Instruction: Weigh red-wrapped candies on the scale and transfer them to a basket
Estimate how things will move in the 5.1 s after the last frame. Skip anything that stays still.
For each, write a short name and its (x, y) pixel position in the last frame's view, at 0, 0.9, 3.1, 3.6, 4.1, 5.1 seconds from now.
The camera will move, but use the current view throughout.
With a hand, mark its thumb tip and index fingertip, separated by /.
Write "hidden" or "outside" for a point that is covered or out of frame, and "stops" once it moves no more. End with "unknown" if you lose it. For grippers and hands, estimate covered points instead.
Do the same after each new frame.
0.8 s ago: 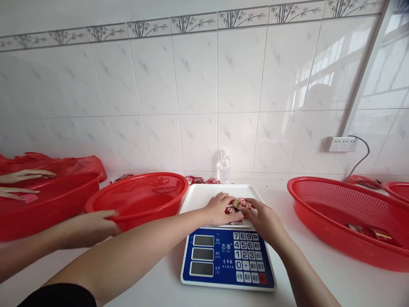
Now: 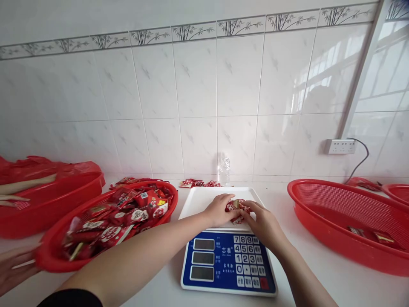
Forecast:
bunch of red-wrapped candies: (237, 208) (237, 205) (80, 188) hidden hidden hidden
left hand: (241, 211)/(236, 196) (243, 214)/(234, 203) (89, 188)/(74, 189) (108, 183)/(106, 180) (162, 219)/(176, 202) (165, 183)/(165, 181)

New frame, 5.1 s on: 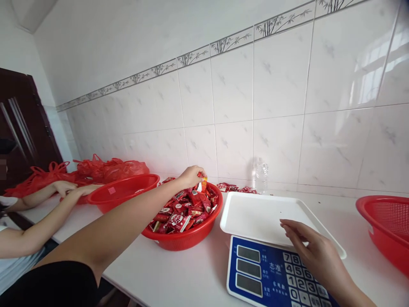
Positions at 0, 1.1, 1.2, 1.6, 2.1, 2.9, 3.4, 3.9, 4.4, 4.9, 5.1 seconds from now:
large red and yellow candy packet: (202, 181) (269, 226) stops
bunch of red and white candy packets: hidden hidden hidden (207, 203) (228, 202) (244, 210) (256, 215) stops
left hand: (207, 181)/(206, 179) (223, 209)/(217, 212) (219, 206)/(216, 212) (209, 195)/(208, 201) (234, 188)/(233, 194) (282, 222)/(272, 206) (238, 195)/(236, 186) (209, 206)/(206, 199) (216, 206)/(215, 196) (213, 207)/(211, 202) (212, 208)/(211, 198)
right hand: (286, 229)/(280, 224) (286, 229)/(283, 224) (286, 229)/(283, 224) (287, 229)/(284, 224) (287, 227)/(283, 223) (288, 227)/(280, 222) (288, 228)/(282, 223) (289, 228)/(284, 223) (296, 226)/(291, 220) (291, 228)/(286, 222) (292, 227)/(286, 220)

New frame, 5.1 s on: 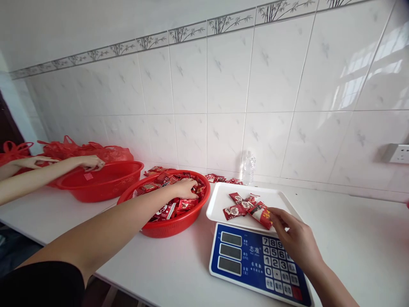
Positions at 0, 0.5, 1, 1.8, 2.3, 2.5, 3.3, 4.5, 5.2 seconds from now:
small red and white candy packet: hidden hidden (192, 181) (202, 167) hidden hidden hidden hidden hidden
left hand: (199, 198)/(198, 188) (198, 196)/(199, 190) (188, 179)/(190, 181) (197, 164)/(201, 166) (251, 199)/(244, 186) (269, 216)/(260, 198) (218, 210)/(220, 198) (215, 206)/(217, 197) (215, 205)/(217, 195)
right hand: (272, 216)/(267, 209) (272, 216)/(270, 200) (271, 216)/(267, 206) (273, 215)/(266, 209) (275, 213)/(268, 207) (275, 213)/(269, 207) (258, 214)/(255, 199) (319, 208)/(325, 197) (227, 203)/(229, 194)

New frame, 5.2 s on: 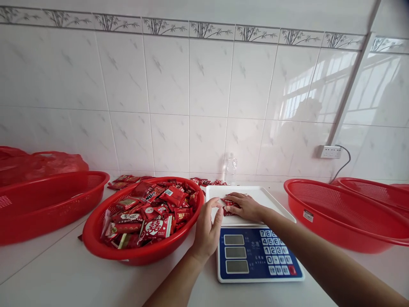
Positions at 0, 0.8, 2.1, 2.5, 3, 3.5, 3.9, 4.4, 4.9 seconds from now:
bunch of red and white candy packets: (229, 207) (235, 204) (237, 195) (242, 183) (283, 177) hidden hidden hidden hidden
pair of red and white candy packets: hidden hidden hidden (253, 208) (253, 208) (253, 208) (242, 205) (240, 203) (291, 181)
right hand: (225, 208)/(223, 198) (235, 200)/(233, 200) (234, 200)/(235, 193) (239, 188)/(241, 185) (279, 182)/(280, 179) (297, 195)/(299, 187) (237, 209)/(235, 196) (232, 204)/(236, 201) (287, 178)/(290, 178)

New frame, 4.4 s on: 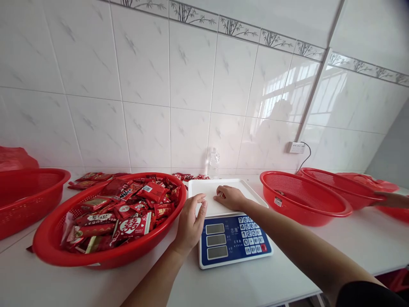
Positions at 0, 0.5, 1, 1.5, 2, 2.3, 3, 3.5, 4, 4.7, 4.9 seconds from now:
pair of red and white candy packets: (220, 195) (265, 173) hidden hidden hidden hidden hidden hidden hidden hidden hidden
pair of red patterned candy packets: hidden hidden hidden hidden hidden hidden (188, 207) (192, 184) (246, 200) stops
left hand: (205, 204)/(206, 196) (204, 205)/(206, 197) (203, 205)/(205, 199) (206, 210)/(209, 205) (213, 208)/(215, 204) (181, 204)/(183, 199) (165, 221)/(166, 211) (164, 194)/(167, 189) (213, 192)/(209, 180) (175, 194)/(180, 182) (181, 180)/(185, 171)
right hand: (214, 197)/(218, 195) (262, 171)/(265, 171) (283, 179)/(285, 178) (249, 193)/(247, 188) (251, 209)/(248, 204) (260, 202)/(255, 199) (258, 201)/(252, 199) stops

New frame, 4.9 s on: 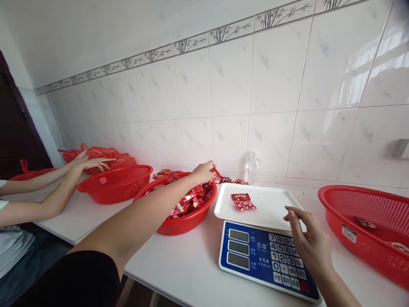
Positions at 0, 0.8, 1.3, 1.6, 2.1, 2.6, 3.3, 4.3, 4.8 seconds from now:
red candy packet with pale lettering: (216, 174) (258, 199) stops
small red and yellow candy packet: hidden hidden hidden hidden hidden (193, 179) (237, 210) stops
small red candy packet: hidden hidden hidden hidden hidden hidden hidden (204, 193) (199, 176)
left hand: (212, 178)/(217, 170) (263, 202)/(259, 190) (195, 190)/(193, 188) (193, 192)/(194, 188) (206, 198)/(203, 190) (192, 184)/(193, 182) (231, 200)/(234, 187) (202, 202)/(207, 195) (199, 184)/(202, 180)

